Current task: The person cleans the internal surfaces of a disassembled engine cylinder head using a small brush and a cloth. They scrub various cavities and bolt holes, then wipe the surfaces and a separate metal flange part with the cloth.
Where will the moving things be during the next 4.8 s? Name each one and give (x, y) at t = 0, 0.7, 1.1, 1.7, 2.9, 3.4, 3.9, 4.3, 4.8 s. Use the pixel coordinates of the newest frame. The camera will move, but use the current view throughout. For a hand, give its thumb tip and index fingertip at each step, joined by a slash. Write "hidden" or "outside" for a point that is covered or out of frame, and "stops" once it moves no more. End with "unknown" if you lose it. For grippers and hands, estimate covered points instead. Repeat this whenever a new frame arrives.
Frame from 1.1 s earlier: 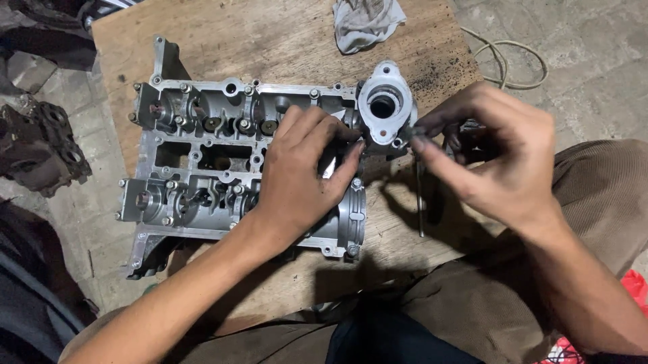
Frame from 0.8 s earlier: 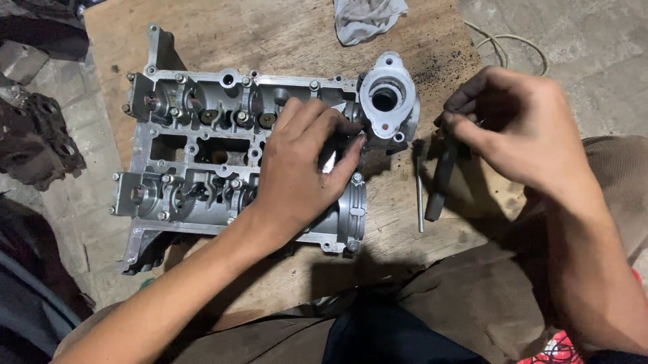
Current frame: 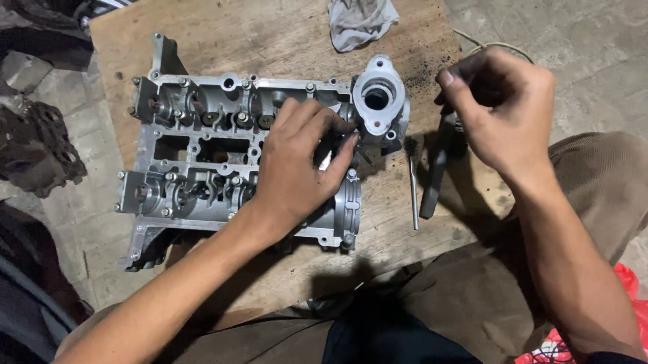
aluminum engine cylinder head: (253, 155) (253, 155) (253, 155) (253, 155) (253, 155) (238, 142) stops
left hand: (352, 137)/(346, 126) (331, 157)/(331, 147) (333, 158)/(332, 145) (337, 158)/(335, 145) (106, 119)/(90, 95) (149, 129)/(107, 103) (158, 129)/(102, 102) (160, 127)/(104, 104) (159, 121)/(103, 102)
right hand: (445, 77)/(451, 79) (379, 143)/(342, 100) (373, 144)/(348, 106) (364, 149)/(359, 105) (400, 120)/(388, 74) (386, 72)/(382, 67) (347, 138)/(353, 36) (352, 144)/(348, 36) (341, 122)/(342, 109)

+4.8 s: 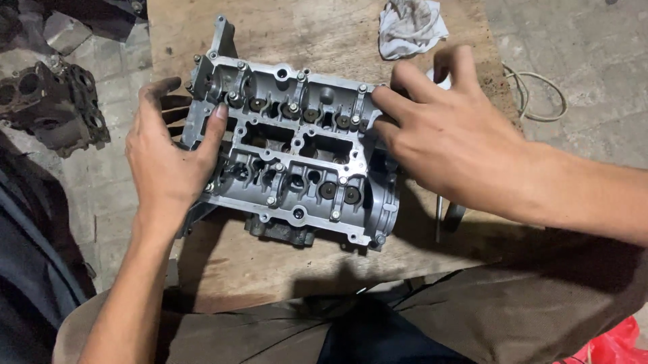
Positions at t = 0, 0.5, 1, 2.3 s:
right hand: (398, 139)/(401, 127) (417, 134)/(404, 119) (416, 150)/(401, 132) (390, 129)/(413, 145)

